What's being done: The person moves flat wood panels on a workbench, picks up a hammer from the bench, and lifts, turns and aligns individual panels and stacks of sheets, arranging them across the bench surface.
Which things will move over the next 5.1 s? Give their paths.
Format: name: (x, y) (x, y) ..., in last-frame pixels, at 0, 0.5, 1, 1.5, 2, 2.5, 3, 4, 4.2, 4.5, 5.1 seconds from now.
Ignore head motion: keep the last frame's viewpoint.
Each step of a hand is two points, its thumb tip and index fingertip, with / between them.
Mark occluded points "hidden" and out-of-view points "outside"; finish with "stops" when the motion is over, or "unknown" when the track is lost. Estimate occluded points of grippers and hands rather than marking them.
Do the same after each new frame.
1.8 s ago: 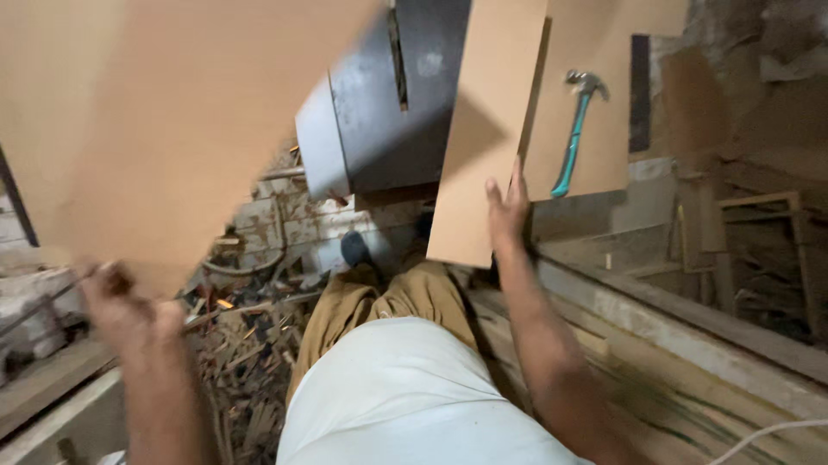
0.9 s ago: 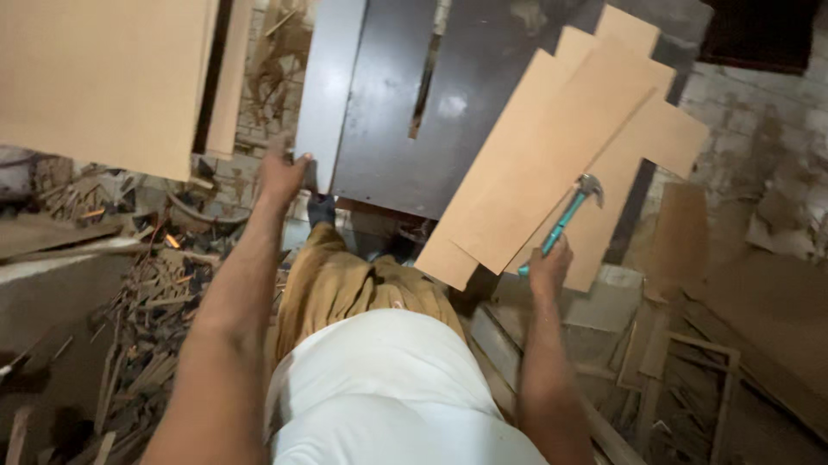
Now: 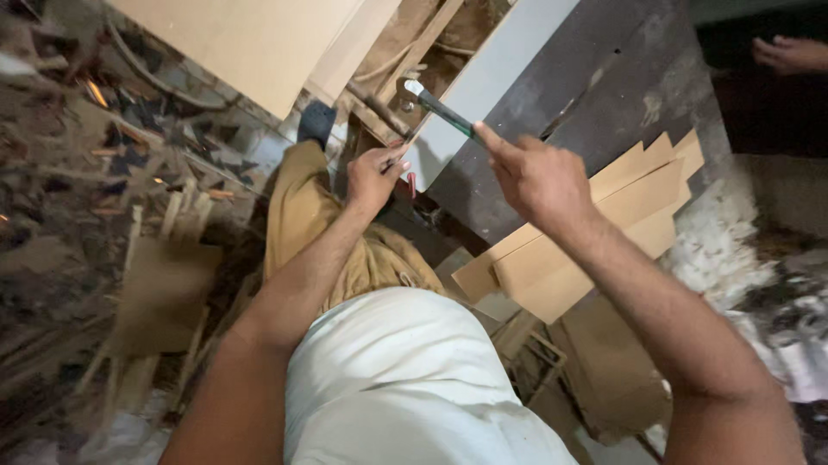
claw hammer with teal handle: (455, 120) (432, 121) (429, 122) (445, 140) (442, 128) (545, 61) outside outside outside outside (603, 243)
pale grey saw fence board: (489, 80) (491, 73) (497, 69) (498, 76) (502, 74) (538, 35) outside outside outside outside (526, 75)
left hand: (409, 164)/(404, 142) (407, 162)/(404, 144) (408, 163)/(406, 144) (411, 165)/(409, 144) (414, 167)/(411, 146) (417, 162)/(416, 141) (576, 6)/outside (568, 11)/outside (566, 11)/outside (571, 4)/outside (561, 52)/outside
right hand: (495, 164)/(479, 127) (473, 143)/(455, 122) (471, 150)/(448, 123) (487, 158)/(457, 135) (481, 155)/(459, 129) (551, 134)/(560, 98) outside outside outside outside (581, 245)/(589, 234)

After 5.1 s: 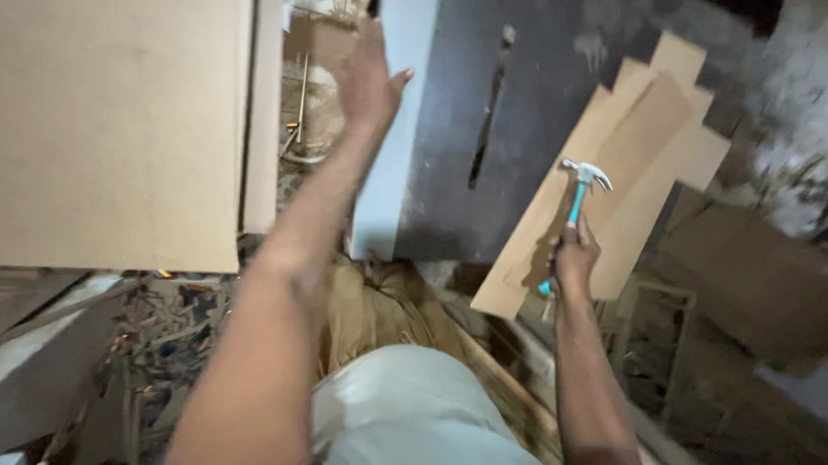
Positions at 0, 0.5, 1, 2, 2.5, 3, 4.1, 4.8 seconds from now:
claw hammer with teal handle: (573, 220) (581, 270) (581, 270) (581, 270) (581, 270) (581, 270) (612, 252) (655, 249)
long brown MDF panel: (615, 174) (615, 174) (615, 174) (615, 174) (615, 174) (615, 174) (615, 174) (592, 193)
pale grey saw fence board: (401, 110) (383, 137) (379, 149) (390, 136) stops
small red clamp: (370, 256) (370, 256) (368, 274) (379, 274) (356, 264) (353, 262) (372, 253) (372, 253)
left hand: (420, 72)/(380, 8) (358, 247)/(384, 199) (369, 268)/(375, 196) (372, 269)/(377, 199) (373, 270)/(377, 197) (370, 272)/(375, 196) (528, 298)/(507, 276) (543, 305)/(529, 296)
right hand: (567, 220)/(575, 203) (400, 269)/(389, 264) (366, 241)/(361, 244) (391, 243)/(384, 245) (369, 243)/(368, 233) (372, 243)/(368, 235) (578, 269)/(599, 257) (597, 279)/(597, 260)

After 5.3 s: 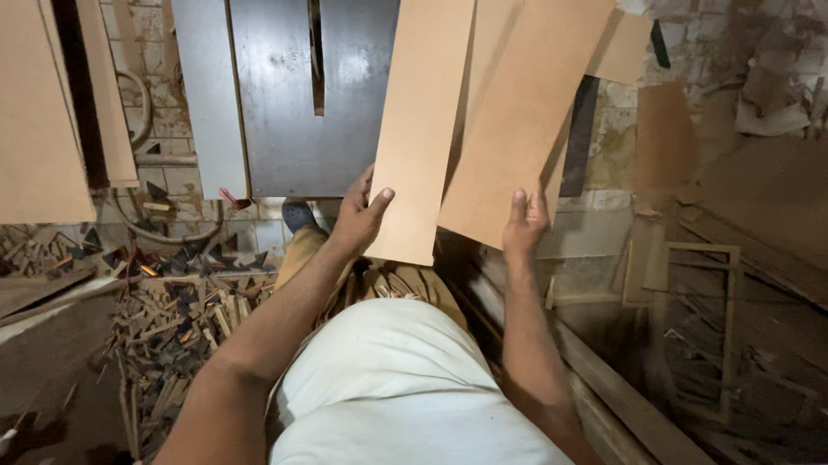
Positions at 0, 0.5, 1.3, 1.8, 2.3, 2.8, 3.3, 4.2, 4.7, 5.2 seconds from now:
long brown MDF panel: (528, 110) (537, 90) stops
narrow light MDF panel: (423, 123) (426, 124) (477, 105) stops
wide tan MDF sheet: (36, 110) (36, 110) outside outside outside (225, 166) (328, 208) (334, 213) (332, 214) (321, 183)
left hand: (388, 191)/(380, 167) (391, 192)/(389, 167) (47, 188)/(50, 196) (12, 229)/(26, 229) (39, 317)/(92, 280) (172, 268)/(173, 252) (264, 278)/(255, 254) (273, 277)/(264, 252) (271, 277)/(263, 253) (270, 251)/(237, 224)
right hand: (519, 192)/(528, 176) (454, 205)/(451, 193) (424, 207)/(435, 196) (220, 215)/(229, 204) (108, 205)/(119, 182) (335, 278)/(345, 259) (395, 295)/(408, 273) (401, 293)/(412, 271) (399, 294)/(410, 272) (398, 257)/(404, 242)

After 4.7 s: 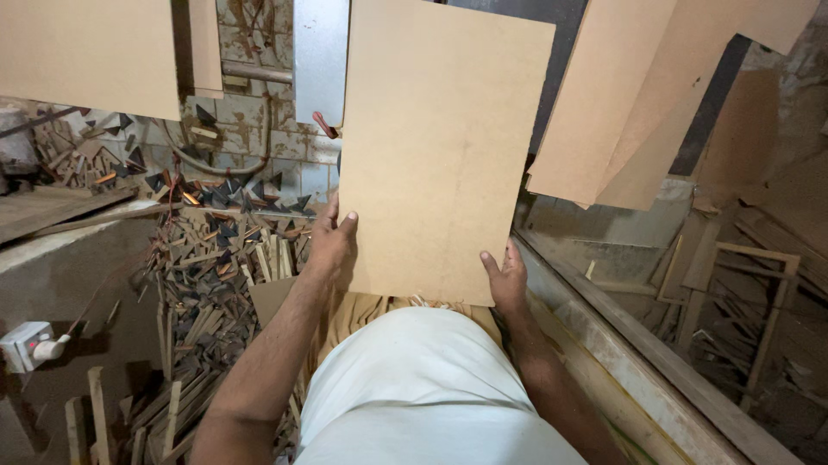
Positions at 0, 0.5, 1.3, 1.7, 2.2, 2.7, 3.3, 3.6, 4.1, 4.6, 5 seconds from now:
long brown MDF panel: (675, 71) (675, 71) (675, 71) (675, 71) (675, 71) (675, 71) (675, 71) (675, 71) (675, 71) (675, 71) (650, 53)
narrow light MDF panel: (603, 84) (603, 84) (603, 84) (603, 84) (603, 84) (603, 84) (603, 84) (603, 84) (603, 84) (603, 84) (587, 48)
wide tan MDF sheet: (437, 155) (440, 116) (444, 67) (449, 25) outside outside outside outside outside outside outside
left hand: (356, 216)/(347, 190) (365, 187)/(330, 152) (369, 212)/(375, 144) (378, 141)/(383, 103) (382, 60)/(395, 14) (382, 69)/(389, 37) (384, 81)/(394, 28) (379, 63)/(387, 20) (389, 80)/(387, 37) (381, 97)/(387, 59) (374, 126)/(380, 60)
right hand: (482, 254)/(496, 233) (495, 214)/(502, 198) (449, 211)/(476, 173) (456, 175)/(443, 147) (459, 110)/(448, 68) (540, 83)/(565, 46) (658, 68)/(705, 68) (495, 90)/(544, 57) (505, 86)/(536, 63) (536, 118)/(569, 104) (568, 124)/(626, 134)

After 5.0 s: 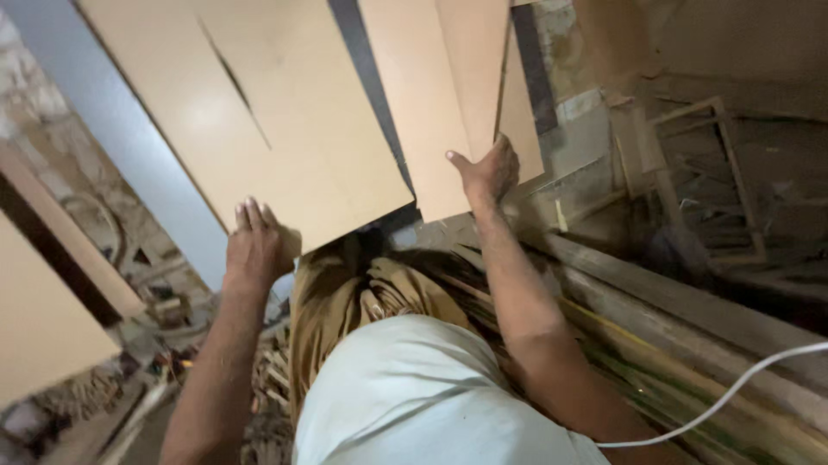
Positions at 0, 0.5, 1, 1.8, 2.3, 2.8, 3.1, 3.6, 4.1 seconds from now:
claw hammer with teal handle: hidden (477, 99) (487, 94) outside outside outside (282, 15) (358, 69) (358, 69)
long brown MDF panel: (476, 58) outside stops
narrow light MDF panel: (420, 90) (373, 21) stops
wide tan MDF sheet: (252, 103) (247, 95) (273, 111) (269, 96) (260, 98) (260, 93) (268, 77) (252, 78) (246, 67)
left hand: (289, 254)/(259, 203) (283, 247)/(257, 197) (281, 223)/(265, 193) (290, 223)/(281, 197) (289, 229)/(280, 201) (289, 222)/(280, 197) (276, 202)/(267, 177) (251, 179)/(236, 153) (235, 169)/(223, 136)
right hand: (448, 155)/(500, 133) (460, 121)/(469, 110) (487, 102)/(499, 104) outside outside outside (340, 44)/(340, 16) (395, 116)/(400, 104) (330, 117)/(360, 91)

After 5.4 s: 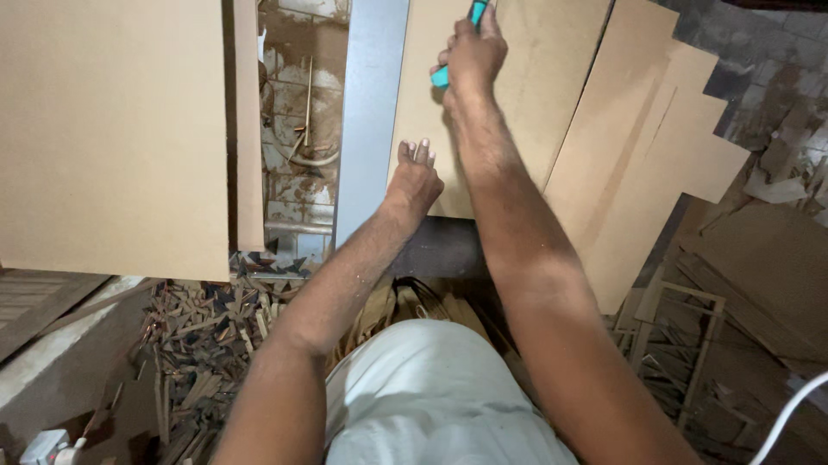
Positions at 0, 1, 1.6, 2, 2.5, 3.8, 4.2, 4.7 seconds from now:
claw hammer with teal handle: (474, 23) (628, 199) (603, 229) stops
wide tan MDF sheet: (511, 90) (487, 102) (506, 96) (569, 64) outside (458, 276) (429, 279) (440, 233)
narrow tan MDF strip: hidden hidden hidden (453, 39) hidden (601, 243) stops
left hand: (425, 183)/(428, 165) (421, 162)/(435, 127) (426, 138)/(438, 93) (440, 114)/(453, 50) unknown
right hand: (454, 6)/outside (610, 215)/(632, 191) (532, 160)/(536, 118) (578, 111)/(585, 81) outside (462, 358)/(495, 323) (438, 353)/(472, 315) (451, 265)/(490, 227)

